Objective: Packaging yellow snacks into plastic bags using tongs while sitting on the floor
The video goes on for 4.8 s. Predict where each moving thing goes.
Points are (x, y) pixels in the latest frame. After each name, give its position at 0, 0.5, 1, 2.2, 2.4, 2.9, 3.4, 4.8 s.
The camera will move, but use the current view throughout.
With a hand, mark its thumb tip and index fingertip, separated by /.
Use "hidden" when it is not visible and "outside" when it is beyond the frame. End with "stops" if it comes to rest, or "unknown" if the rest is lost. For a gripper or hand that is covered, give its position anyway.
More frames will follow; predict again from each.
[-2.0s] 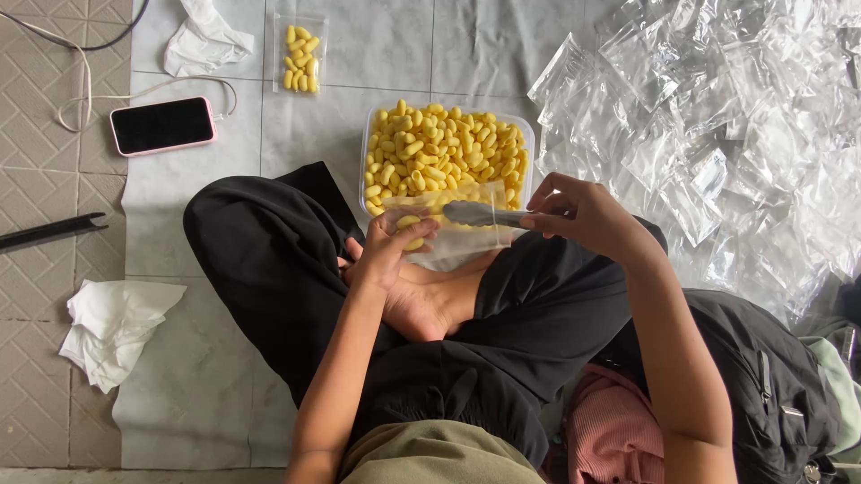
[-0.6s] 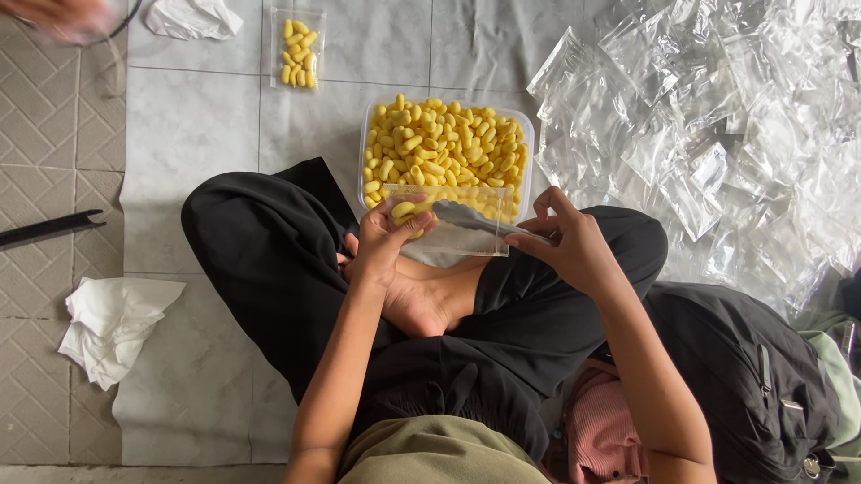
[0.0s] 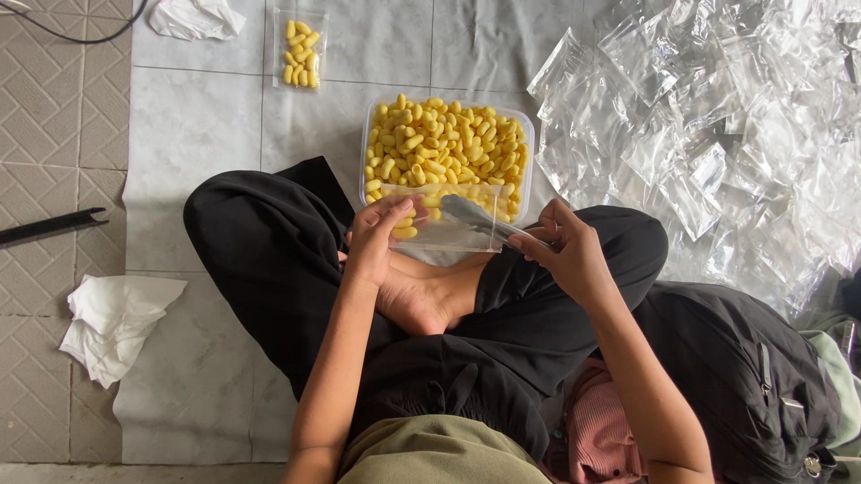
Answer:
metal tongs: (495, 225) (486, 230) (491, 225) (500, 227) (508, 224) (501, 225) (553, 209) (538, 179)
clear plastic bag with yellow snacks: (443, 218) (443, 221) (443, 218) (453, 220) (452, 218) (469, 219) (402, 188) (383, 191)
left hand: (415, 196)/(419, 194) (417, 204)/(418, 194) (416, 204)/(418, 193) (424, 205)/(428, 198) (427, 207)/(429, 199) (452, 213)/(445, 206) (375, 189)/(377, 184) (341, 189)/(342, 180)
right hand: (512, 240)/(545, 235) (503, 241)/(532, 230) (508, 235)/(540, 218) (529, 246)/(529, 226) (541, 237)/(545, 221) (533, 228)/(548, 203) (570, 236)/(566, 200) (551, 196)/(552, 173)

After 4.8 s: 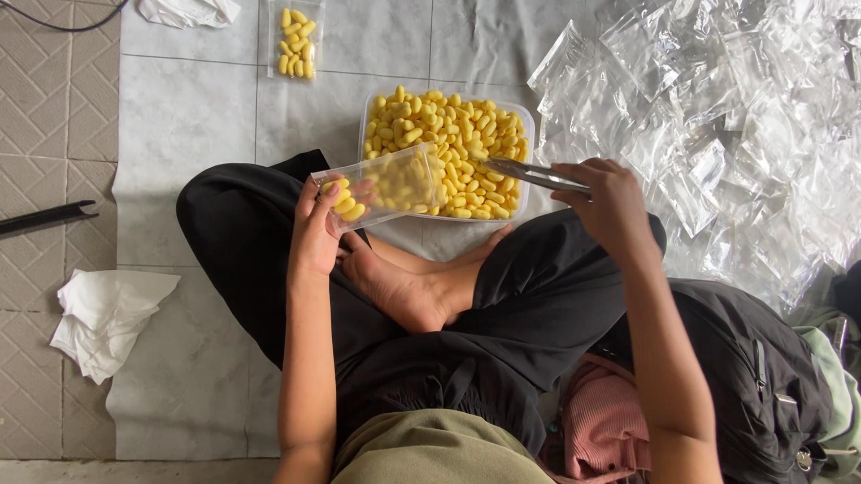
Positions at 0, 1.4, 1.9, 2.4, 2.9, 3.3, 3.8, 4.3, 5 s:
metal tongs: (538, 175) (512, 199) (532, 206) (506, 210) (523, 194) (524, 188) (523, 178) (515, 180) (552, 152)
clear plastic bag with yellow snacks: (381, 186) (392, 196) (393, 199) (434, 208) (447, 200) (448, 202) (430, 187) (428, 187) (370, 163)
left hand: (338, 184)/(339, 174) (356, 188)/(354, 174) (346, 188)/(345, 173) (361, 204)/(380, 181) (418, 221)/(406, 192) (435, 224)/(415, 192) (419, 210)/(401, 193) (419, 208)/(397, 190) (365, 188)/(343, 177)
right hand: (551, 192)/(552, 169) (534, 214)/(535, 189) (554, 218)/(545, 192) (526, 224)/(519, 201) (555, 205)/(536, 179) (551, 192)/(533, 177) (549, 186)/(536, 169) (533, 193)/(531, 171) (568, 171)/(573, 147)

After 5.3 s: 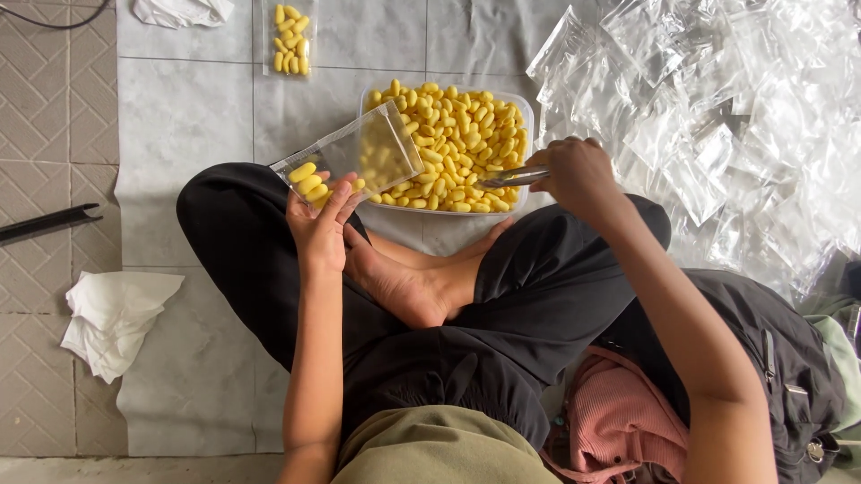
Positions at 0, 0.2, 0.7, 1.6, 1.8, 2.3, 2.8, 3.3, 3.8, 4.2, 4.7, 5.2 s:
metal tongs: (519, 176) (513, 181) (496, 178) (523, 166) (519, 174) (515, 183) (523, 188) (493, 195) (498, 188) (479, 185) (471, 190) (471, 192)
clear plastic bag with yellow snacks: (351, 159) (358, 162) (350, 162) (387, 181) (387, 180) (398, 189) (402, 201) (416, 196) (413, 189) stops
left hand: (344, 181)/(324, 174) (352, 185)/(332, 177) (343, 184)/(324, 176) (377, 196)/(358, 181) (378, 196)/(360, 181) (387, 201)/(369, 185) (386, 218)/(369, 185) (402, 212)/(390, 181) (399, 206)/(386, 175) (405, 203)/(390, 176) (406, 206)/(386, 176) (392, 193)/(387, 180)
right hand: (530, 188)/(532, 170) (523, 191)/(525, 177) (509, 196)/(509, 171) (544, 178)/(540, 152) (537, 186)/(533, 162) (537, 188)/(530, 169) (548, 200)/(535, 177) (513, 204)/(513, 179) (514, 200)/(513, 174) (495, 203)/(497, 173) (489, 203)/(488, 179) (490, 206)/(489, 180)

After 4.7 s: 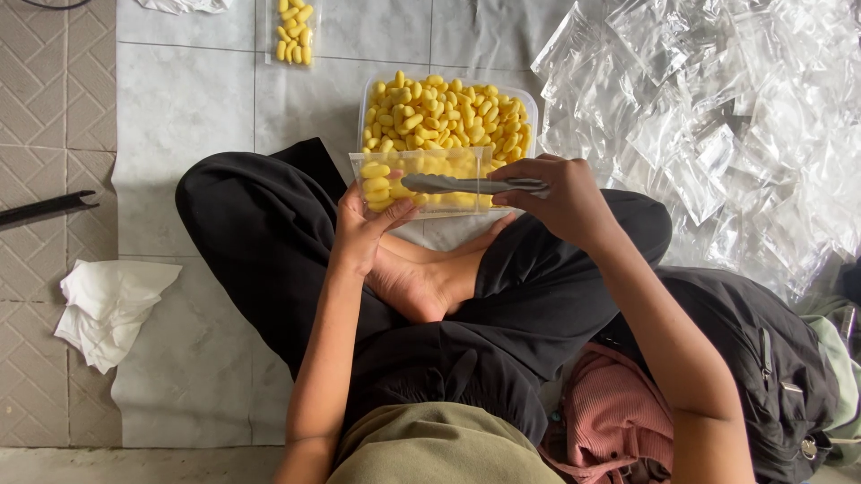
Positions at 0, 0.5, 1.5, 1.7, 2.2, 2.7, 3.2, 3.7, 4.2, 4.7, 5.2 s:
metal tongs: (476, 184) (477, 187) (514, 157) (532, 148) (518, 163) (521, 167) (494, 171) (492, 179) (512, 181) stops
clear plastic bag with yellow snacks: (421, 181) (420, 182) (356, 162) (359, 163) (363, 165) (375, 167) (402, 171) (423, 175) (423, 176) (436, 190) (435, 181)
left hand: (410, 200)/(390, 170) (396, 187)/(391, 174) (332, 176)/(334, 166) (333, 176)/(336, 166) (340, 178)/(339, 167) (354, 177)/(350, 162) (380, 179)/(373, 163) (401, 186)/(389, 170) (402, 187)/(391, 168) (417, 194)/(407, 173) (410, 188)/(406, 171)
right hand: (494, 198)/(494, 174) (496, 201)/(495, 175) (528, 170)/(531, 151) (546, 164)/(550, 141) (535, 181)/(540, 153) (548, 183)/(552, 159) (504, 187)/(509, 161) (511, 199)/(513, 172) (532, 199)/(536, 172) (528, 199)/(525, 172) (531, 199)/(530, 170)

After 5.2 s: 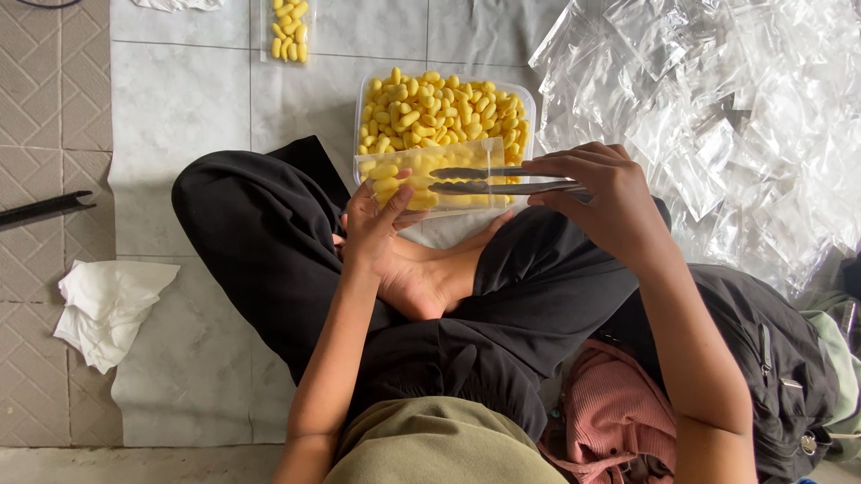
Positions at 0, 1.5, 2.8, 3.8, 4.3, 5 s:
metal tongs: (509, 180) (543, 145) (501, 162) (523, 163) (501, 172) (483, 174)
clear plastic bag with yellow snacks: (432, 179) (373, 157) (345, 160) (385, 179) (382, 180) (419, 181)
left hand: (406, 186)/(403, 168) (348, 173)/(345, 167) (320, 176)/(324, 168) (364, 187)/(363, 175) (360, 185)/(358, 173) (407, 197)/(394, 171)
right hand: (528, 196)/(526, 166) (564, 169)/(568, 142) (511, 176)/(517, 156) (547, 172)/(535, 147) (521, 185)/(522, 162) (502, 186)/(505, 156)

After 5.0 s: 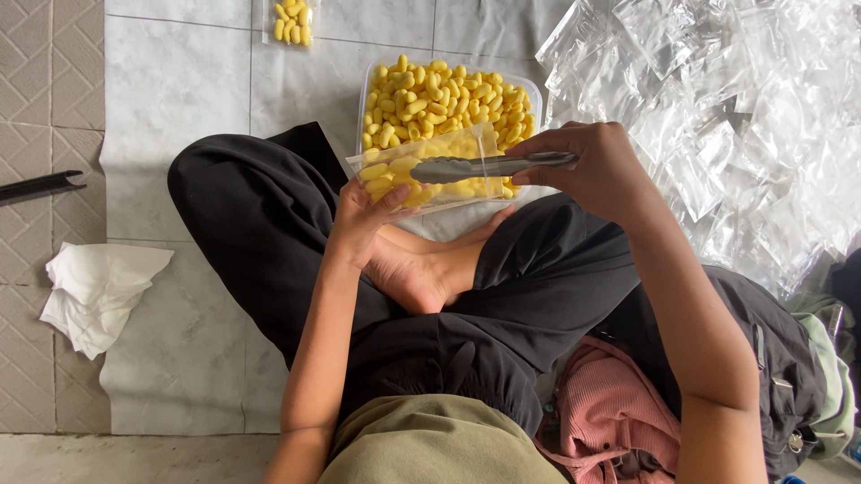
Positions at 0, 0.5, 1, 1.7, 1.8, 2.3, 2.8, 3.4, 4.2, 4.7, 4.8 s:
metal tongs: (492, 165) (489, 163) (489, 163) (511, 164) (507, 162) (498, 165) (531, 146) (521, 187) (514, 198) (534, 170) (538, 170)
clear plastic bag with yellow snacks: (425, 171) (414, 167) (414, 166) (354, 155) (356, 157) (362, 159) (368, 160) (375, 196) (369, 209) (368, 187) (375, 189)
left hand: (413, 187)/(400, 160) (388, 164)/(391, 158) (394, 170)/(391, 157) (323, 162)/(329, 154) (327, 161)/(335, 155) (332, 162)/(338, 155) (342, 162)/(348, 155) (367, 187)/(370, 175) (365, 195)/(362, 185) (358, 181)/(357, 177) (363, 182)/(361, 178)
right hand: (512, 178)/(515, 148) (512, 184)/(517, 145) (512, 183)/(518, 149) (521, 176)/(527, 158) (518, 179)/(525, 156) (512, 181)/(515, 161) (543, 167)/(551, 142) (538, 200)/(538, 174) (537, 210)/(531, 178) (561, 184)/(555, 155) (561, 184)/(556, 158)

